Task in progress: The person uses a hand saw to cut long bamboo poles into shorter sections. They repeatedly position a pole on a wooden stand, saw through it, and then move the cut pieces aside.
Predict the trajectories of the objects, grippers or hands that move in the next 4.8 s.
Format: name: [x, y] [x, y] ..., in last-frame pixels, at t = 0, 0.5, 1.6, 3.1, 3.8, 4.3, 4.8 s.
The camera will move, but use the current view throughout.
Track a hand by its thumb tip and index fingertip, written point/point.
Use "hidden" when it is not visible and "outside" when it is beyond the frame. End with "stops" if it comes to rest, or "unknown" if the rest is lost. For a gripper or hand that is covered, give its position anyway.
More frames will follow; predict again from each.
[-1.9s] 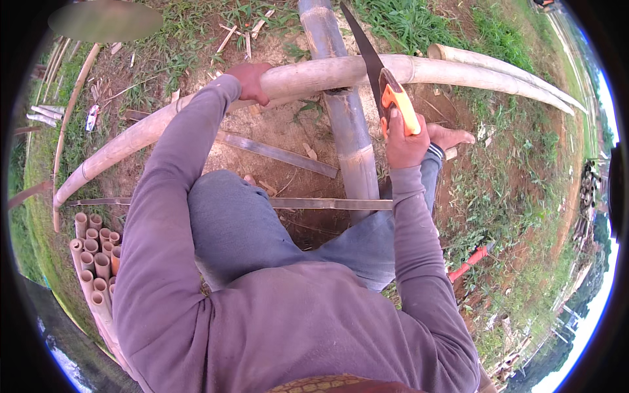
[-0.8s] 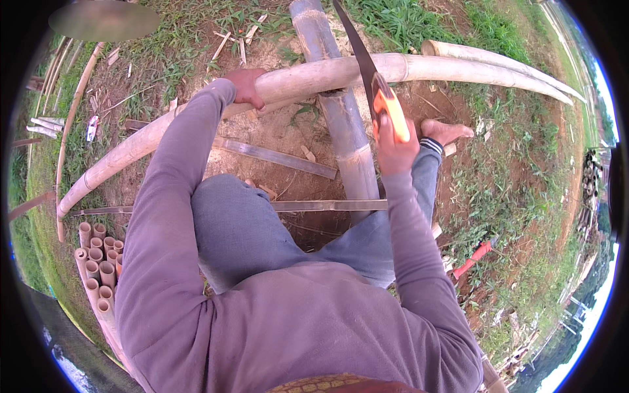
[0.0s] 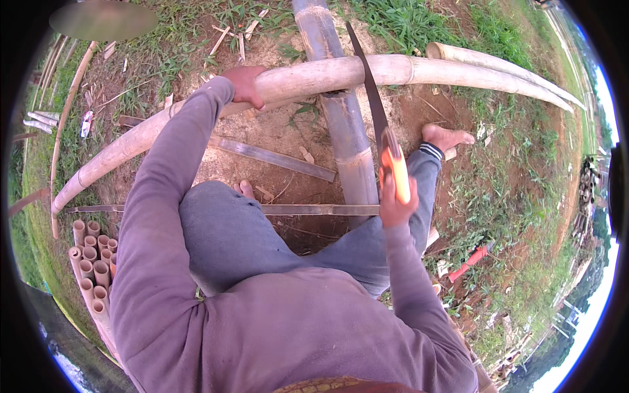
hand saw with orange handle: [386, 138] [383, 132] [370, 68] [370, 77] [394, 182] [388, 176] [390, 173]
pale bamboo pole section: [182, 112] [179, 112] [178, 114] [180, 115] [170, 120] stops
left hand: [256, 106]/[265, 74] [257, 108]/[266, 76] [257, 106]/[266, 77] [256, 103]/[266, 64] [226, 118]/[223, 83] stops
right hand: [386, 176]/[390, 176] [384, 169]/[389, 169] [373, 90]/[381, 94] [372, 98]/[379, 102] [400, 212]/[410, 194] [394, 208]/[406, 189] [394, 200]/[404, 183]

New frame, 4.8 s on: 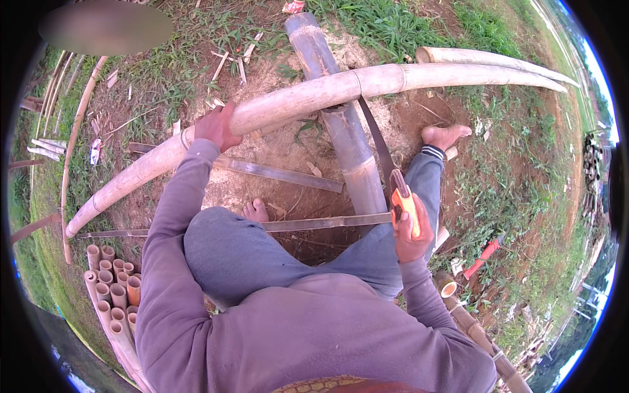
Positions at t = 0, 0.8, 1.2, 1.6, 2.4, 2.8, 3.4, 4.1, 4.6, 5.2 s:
hand saw with orange handle: [395, 179] [373, 128] [369, 101] [368, 117] [356, 167] [363, 189] [352, 166] [352, 170] [342, 148] [328, 161]
pale bamboo pole section: [184, 140] [185, 144] [185, 141] [182, 146] [162, 179] [160, 183] [162, 180] [160, 181] [166, 184] [142, 190]
long pale bamboo pole: [466, 74] [474, 82] [469, 77] [457, 73] [454, 89] [439, 90] [442, 93] [444, 92] [454, 98] [454, 98]
left hand: [236, 140]/[232, 106] [238, 140]/[235, 108] [237, 138]/[234, 103] [234, 143]/[230, 110] [211, 173]/[205, 141] [208, 175]/[199, 146] [210, 172]/[202, 142] [208, 171]/[200, 141] [210, 177]/[205, 148] [184, 176]/[158, 145]
right hand: [402, 204]/[409, 188] [384, 156]/[389, 143] [377, 119]/[385, 107] [380, 138]/[385, 123] [365, 202]/[374, 182] [369, 215]/[378, 194] [356, 188]/[366, 168] [356, 191]/[365, 173] [348, 174]/[358, 155] [352, 73]/[346, 70]

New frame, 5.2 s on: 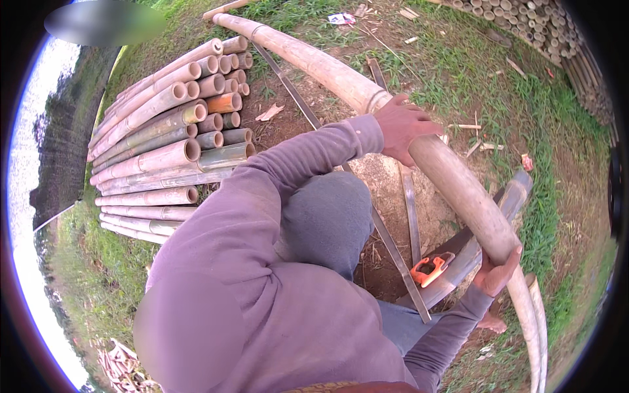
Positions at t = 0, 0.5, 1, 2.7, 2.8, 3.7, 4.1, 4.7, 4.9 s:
pale bamboo pole section: [374, 101] [378, 111] [348, 109] hidden hidden hidden hidden hidden hidden
long pale bamboo pole: [527, 319] [527, 319] [527, 319] [527, 319] [527, 319] [530, 320] [529, 294] [497, 252] [491, 236]
left hand: [409, 148]/[433, 116] [312, 60]/[330, 61] [277, 82]/[284, 79] [311, 113]/[321, 94] [349, 127]/[364, 109] [488, 257]/[507, 240] [448, 166]/[477, 151] [367, 105]/[393, 83] [371, 140]/[394, 121]
right hand: [522, 253]/[515, 242] [528, 266]/[526, 258] [542, 230]/[532, 221] [411, 298]/[424, 299] [408, 300]/[420, 302] [408, 300]/[418, 302] [410, 301]/[420, 303] [414, 305]/[423, 307] [419, 328]/[426, 332]

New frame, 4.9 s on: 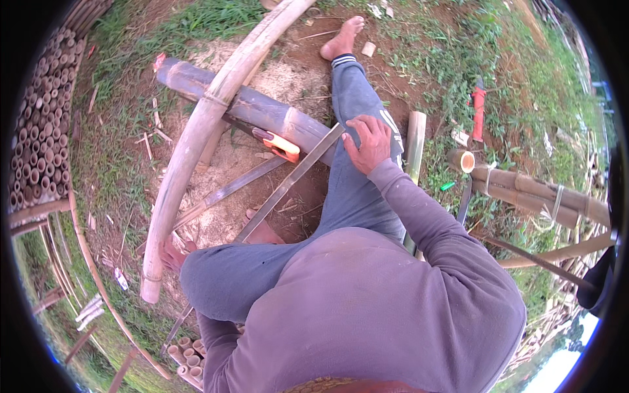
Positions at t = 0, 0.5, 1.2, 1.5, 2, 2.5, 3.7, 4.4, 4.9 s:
hand saw with orange handle: [263, 136] [263, 136] [263, 136] [263, 136] [263, 136] [263, 136] [262, 137] [342, 115] [294, 87]
short flat bamboo strip: [221, 194] [221, 194] [219, 213] [203, 256] [180, 245] [182, 203] [183, 172] [183, 170] [184, 166]
left hand: [191, 241]/[168, 229] [232, 238]/[220, 221] [222, 213]/[217, 203] [213, 243]/[211, 233] [198, 227]/[193, 218] [195, 204]/[178, 195] [183, 194]/[169, 185] stops
right hand: [350, 137]/[353, 125] [417, 167]/[417, 167] [274, 179]/[261, 163] [276, 192]/[262, 177] [268, 158]/[249, 145] [246, 125]/[226, 115] [292, 168]/[287, 155] [390, 109]/[391, 101] [331, 103]/[333, 95]

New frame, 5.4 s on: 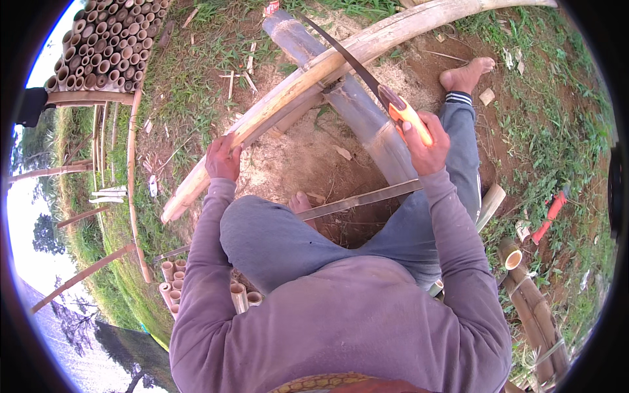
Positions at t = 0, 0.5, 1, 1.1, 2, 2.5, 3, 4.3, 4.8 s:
hand saw with orange handle: [383, 95] [372, 85] [374, 85] [370, 84] [324, 98] [323, 98] [319, 109] [315, 95] [313, 101]
long pale bamboo pole: [344, 54] [344, 54] [338, 62] [340, 60] [312, 79] [318, 77] [321, 77] [316, 79] [332, 66]
short flat bamboo strip: [255, 121] [254, 131] [275, 169] stops
left hand: [239, 147]/[231, 133] [240, 155]/[233, 140] [266, 154]/[253, 130] [269, 131]/[252, 101] [243, 153]/[232, 128] [250, 153]/[239, 131] [250, 154]/[240, 129] [255, 147]/[236, 120] [255, 146]/[238, 119]
right hand: [407, 126]/[413, 117] [394, 114]/[403, 107] [395, 116]/[402, 103] [393, 116]/[400, 99] [342, 128]/[346, 104] [345, 130]/[349, 107] [343, 144]/[349, 119] [333, 133]/[343, 109] [319, 133]/[334, 106]

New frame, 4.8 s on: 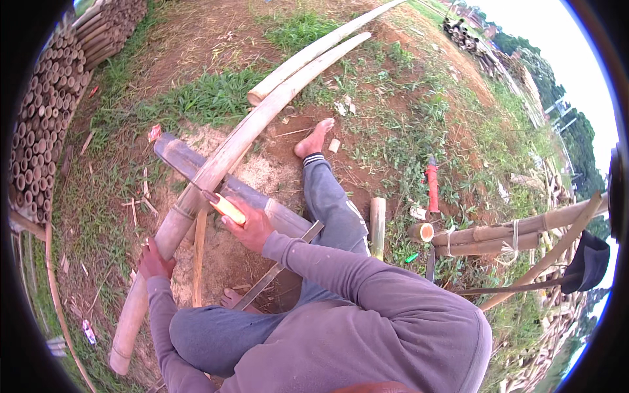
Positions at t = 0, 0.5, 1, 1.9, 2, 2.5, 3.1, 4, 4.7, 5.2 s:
hand saw with orange handle: [211, 198] [213, 202] [221, 210] [222, 204] [218, 202] [219, 203] [267, 230] [235, 211] [225, 191] [229, 165]
long pale bamboo pole: [211, 175] [200, 181] [205, 189] [203, 200] [199, 200] [197, 199] [199, 198] [197, 200] [205, 194] [210, 176]
left hand: [171, 260]/[150, 237] [171, 259]/[150, 238] [183, 266]/[160, 246] [192, 266]/[171, 248] [187, 266]/[167, 247] [186, 265]/[166, 246] [186, 263]/[165, 245] [182, 261]/[162, 244] [188, 256]/[167, 235] [187, 234]/[169, 214]
right hand: [225, 220]/[229, 196] [229, 229]/[230, 205] [238, 234]/[237, 208] [248, 225]/[245, 206] [247, 224]/[245, 205] [245, 222]/[245, 203] [290, 248]/[287, 230] [259, 230]/[257, 210] [251, 213]/[250, 194] [251, 181]/[252, 165]

